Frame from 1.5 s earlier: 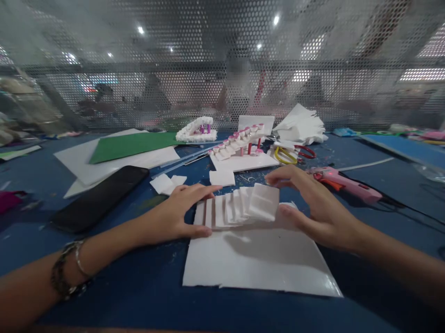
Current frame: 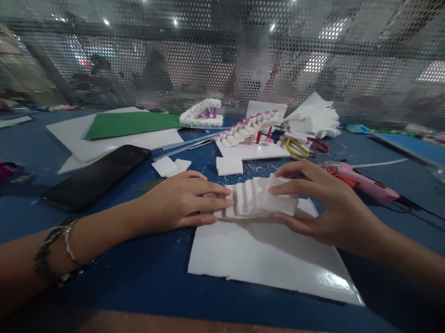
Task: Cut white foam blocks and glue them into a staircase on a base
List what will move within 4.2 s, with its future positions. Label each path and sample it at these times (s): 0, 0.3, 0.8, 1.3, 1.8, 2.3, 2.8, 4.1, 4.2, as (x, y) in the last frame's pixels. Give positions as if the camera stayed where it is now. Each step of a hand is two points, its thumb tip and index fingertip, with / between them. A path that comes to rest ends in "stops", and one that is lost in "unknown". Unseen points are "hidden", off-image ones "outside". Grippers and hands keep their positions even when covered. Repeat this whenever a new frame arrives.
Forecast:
white foam staircase on a flat base: (257, 227) (257, 226) (257, 226) (257, 226) (257, 226) (257, 226) (258, 227) (249, 216) (249, 216)
left hand: (217, 216)/(231, 206) (217, 215)/(229, 206) (217, 216)/(229, 208) (218, 216)/(229, 208) (212, 212)/(230, 209) (211, 228)/(229, 211) (206, 222)/(229, 208) (211, 227)/(230, 181) (211, 227)/(225, 173)
right hand: (275, 211)/(271, 195) (274, 211)/(271, 198) (274, 213)/(270, 198) (274, 213)/(271, 199) (276, 212)/(272, 199) (276, 213)/(271, 198) (275, 214)/(268, 195) (273, 223)/(272, 168) (283, 222)/(278, 161)

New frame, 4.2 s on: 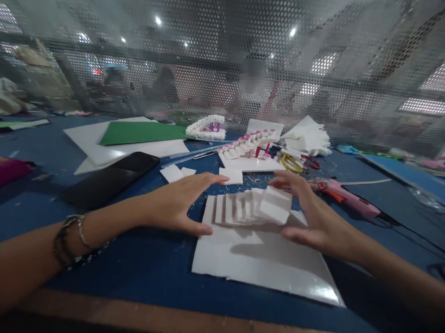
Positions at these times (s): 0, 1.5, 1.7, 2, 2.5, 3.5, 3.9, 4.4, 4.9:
small white foam block: (172, 173) (174, 173) (173, 172) (174, 171) (182, 168) (205, 183) (205, 187) (203, 190) (200, 190)
pink hot glue gun: (343, 195) (343, 195) (343, 195) (339, 188) (371, 152) (332, 162) (332, 162) (354, 152) (371, 149)
left hand: (214, 230)/(228, 182) (174, 190)/(176, 168) (183, 180)/(176, 165) (183, 176)/(179, 166) (187, 177)/(188, 157) (205, 193)/(203, 168) (205, 197)/(204, 172) (202, 202)/(202, 175) (237, 139)/(236, 145)

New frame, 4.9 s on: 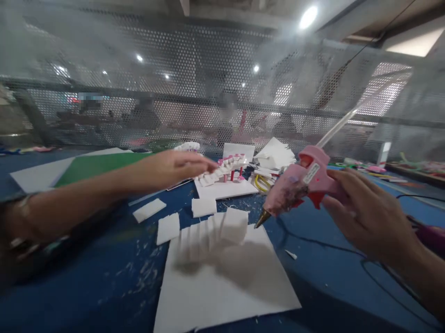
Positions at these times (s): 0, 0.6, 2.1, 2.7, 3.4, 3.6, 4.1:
pink hot glue gun: (304, 180) (301, 184) (281, 181) (285, 184) (276, 188) stops
left hand: (197, 174)/(202, 175) (345, 93)/(328, 111) (333, 105)/(304, 125) (323, 123)/(311, 138) (227, 185)/(233, 175) (217, 235)/(229, 199) (229, 251)/(232, 206)
right hand: (321, 196)/(314, 174) (317, 194)/(309, 182) (292, 195)/(296, 179) (295, 198)/(296, 180) (292, 198)/(289, 187) stops

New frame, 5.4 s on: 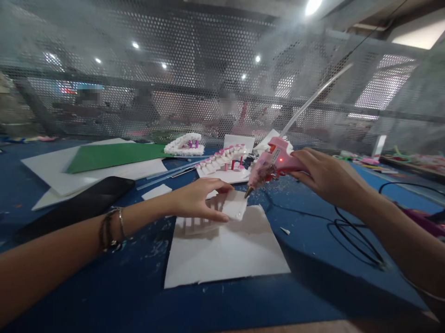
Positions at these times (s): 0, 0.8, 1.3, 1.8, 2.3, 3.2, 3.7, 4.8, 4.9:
small white foam block: hidden hidden (170, 201) (206, 162) (281, 184) (261, 193) (248, 201) stops
pink hot glue gun: (274, 161) (300, 162) (290, 183) stops
left hand: (228, 222)/(231, 193) (232, 222)/(233, 195) (167, 224)/(178, 200) (206, 168)/(196, 177) (273, 184)/(253, 192) (232, 223)/(244, 187) (227, 223)/(236, 200) (232, 216)/(239, 197) (232, 216)/(239, 197)
right hand: (288, 171)/(286, 166) (301, 173)/(319, 179) (291, 189)/(301, 196) (296, 181)/(297, 168) (272, 203)/(263, 171) (263, 210)/(261, 195) (253, 217)/(248, 203) (252, 218)/(245, 206) (252, 217)/(245, 205)

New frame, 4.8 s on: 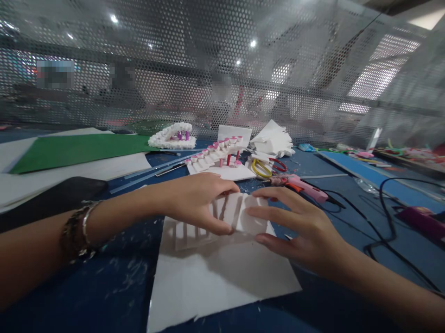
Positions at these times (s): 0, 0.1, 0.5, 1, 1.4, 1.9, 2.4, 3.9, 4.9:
white foam staircase on a flat base: (217, 252) (217, 252) (219, 253) (220, 253) (220, 253) (219, 253) (221, 253) (224, 258) (225, 262)
left hand: (230, 230)/(238, 202) (230, 229)/(238, 202) (234, 232)/(237, 204) (234, 231)/(239, 204) (235, 232)/(239, 203) (236, 232)/(240, 206) (233, 233)/(242, 208) (239, 230)/(245, 212) (242, 235)/(246, 217)
right hand: (256, 234)/(247, 216) (256, 233)/(247, 216) (252, 232)/(247, 213) (253, 233)/(246, 212) (254, 232)/(246, 214) (253, 233)/(247, 216) (253, 238)/(247, 218) (252, 230)/(245, 219) (254, 231)/(243, 225)

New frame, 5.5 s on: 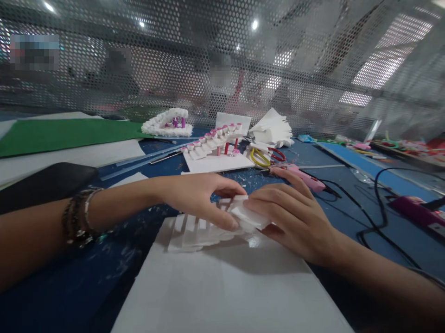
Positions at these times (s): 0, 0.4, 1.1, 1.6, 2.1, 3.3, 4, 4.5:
white foam staircase on a flat base: (222, 253) (221, 254) (219, 255) (217, 253) (216, 234) stops
small white foam block: (252, 214) (251, 214) (252, 217) (251, 217) (243, 196) stops
pink hot glue gun: (299, 175) (299, 175) (299, 175) (299, 175) (299, 175) (298, 172) (316, 147) (294, 165)
left hand: (237, 228)/(248, 205) (237, 229)/(249, 206) (234, 231)/(250, 210) (233, 231)/(249, 210) (231, 212)/(235, 187) (233, 216)/(240, 174) (238, 215)/(232, 183) (239, 216)/(229, 192)
right hand: (256, 213)/(246, 211) (254, 214)/(246, 208) (255, 215)/(250, 213) (257, 212)/(250, 218) (250, 225)/(247, 191) (301, 177)/(304, 182) (309, 170)/(317, 168) (302, 185)/(301, 169)

